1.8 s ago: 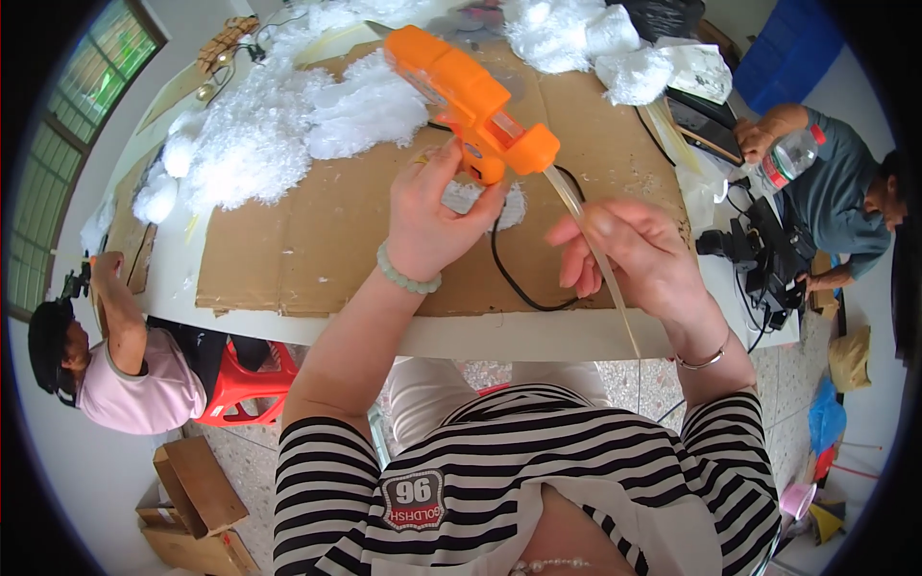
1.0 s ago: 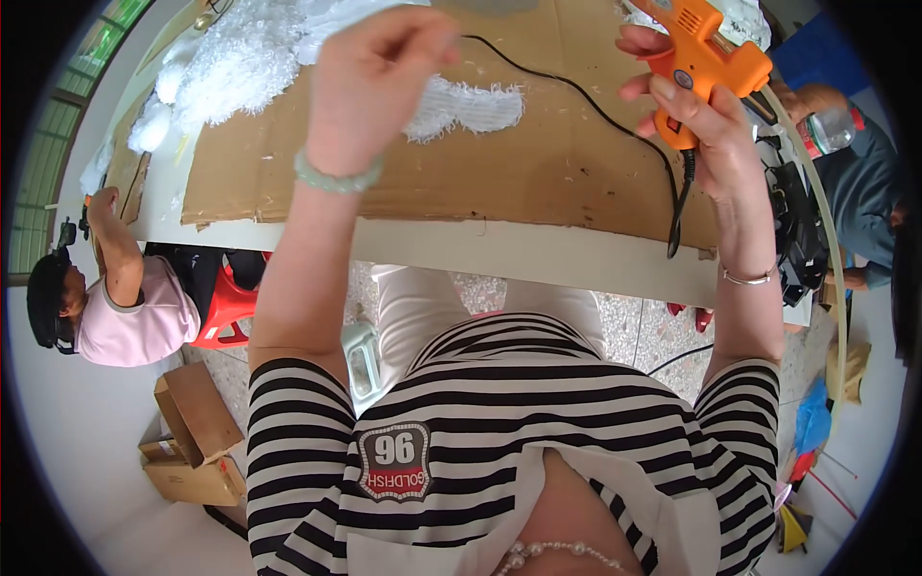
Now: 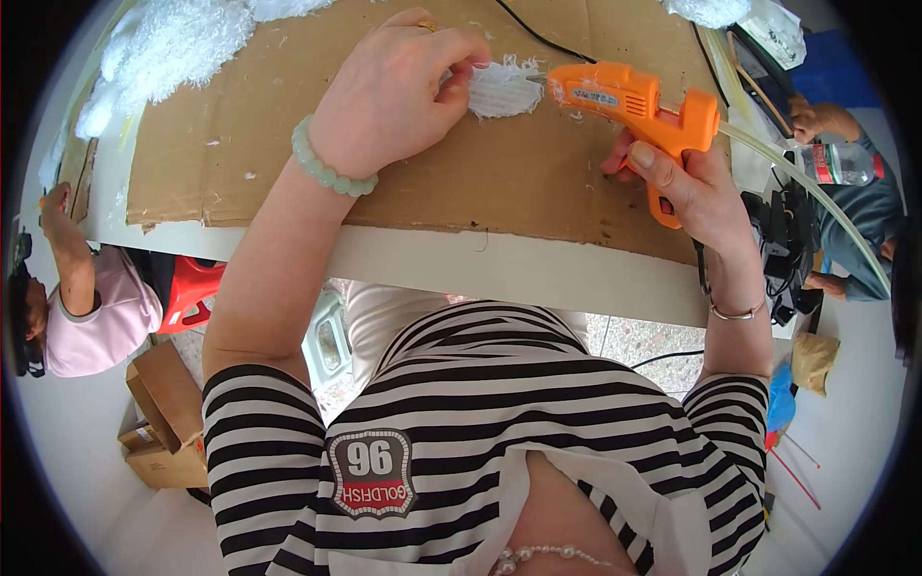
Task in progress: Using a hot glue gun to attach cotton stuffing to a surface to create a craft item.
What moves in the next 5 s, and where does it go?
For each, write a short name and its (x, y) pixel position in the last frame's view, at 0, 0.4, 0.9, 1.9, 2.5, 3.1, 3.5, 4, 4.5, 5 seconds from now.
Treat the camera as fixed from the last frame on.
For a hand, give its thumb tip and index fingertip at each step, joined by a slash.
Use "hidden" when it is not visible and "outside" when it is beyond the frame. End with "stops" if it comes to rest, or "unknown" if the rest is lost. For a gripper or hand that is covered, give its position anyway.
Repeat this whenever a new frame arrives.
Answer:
orange hot glue gun: (641, 104) (632, 105) (632, 111) (612, 114) (582, 100) (724, 72) (675, 50) (650, 52) (649, 56) (646, 59)
white fluffy fabric piece: (475, 86) (474, 88) (473, 90) (466, 89) (460, 85) (473, 80) (473, 80) (453, 67) (462, 75) (455, 65)
left hand: (458, 70)/(485, 57) (456, 70)/(479, 57) (454, 71)/(468, 57) (449, 57)/(478, 50) (434, 60)/(473, 48) (439, 57)/(457, 36) (459, 119)/(473, 107) (431, 81)/(428, 80) (444, 68)/(449, 48) (466, 86)/(460, 75)
right hand: (633, 145)/(620, 137) (626, 142)/(615, 148) (624, 149)/(618, 159) (603, 159)/(607, 163) (574, 151)/(580, 137) (740, 91)/(698, 105) (669, 31)/(644, 46) (637, 35)/(611, 52) (632, 30)/(605, 51) (633, 32)/(602, 54)

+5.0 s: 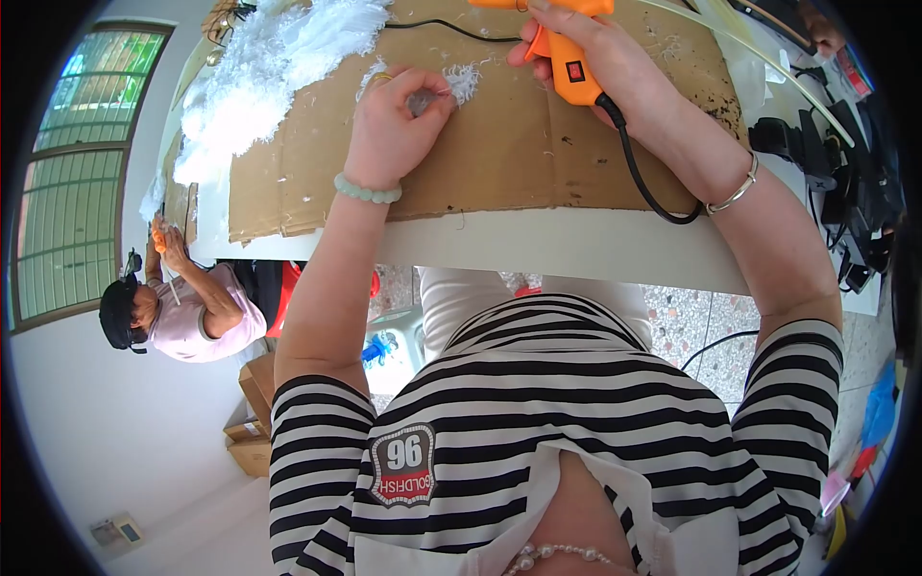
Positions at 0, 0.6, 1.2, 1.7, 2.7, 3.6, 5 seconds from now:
orange hot glue gun: (562, 14) (561, 14) (561, 12) (561, 12) (560, 14) (547, 1) (543, 0)
white fluffy fabric piece: (429, 86) (429, 87) (432, 88) (414, 100) (419, 91) (414, 97) (411, 105)
left hand: (444, 100)/(436, 93) (437, 90)/(429, 76) (444, 90)/(453, 71) (391, 73)/(398, 72) (413, 105)/(410, 94) (354, 81)/(348, 80) (356, 113)/(340, 107)

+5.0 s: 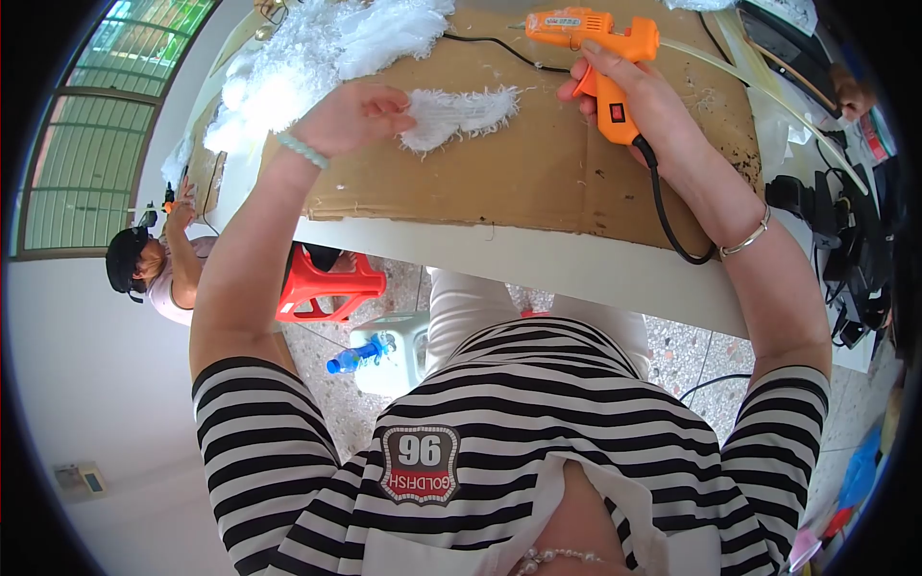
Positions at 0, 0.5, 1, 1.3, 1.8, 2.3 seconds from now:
white fluffy fabric piece: (455, 115) (454, 118) (462, 128) (409, 89) (251, 76) (280, 67)
left hand: (404, 113)/(389, 104) (375, 99)/(364, 90) (435, 133)/(422, 104) (370, 84)/(375, 50) (218, 80)/(215, 82) (263, 44)/(261, 56)
right hand: (586, 45)/(577, 73) (591, 44)/(579, 70) (589, 48)/(580, 74) (595, 47)/(586, 72) (608, 50)/(594, 76) (606, 48)/(591, 74)

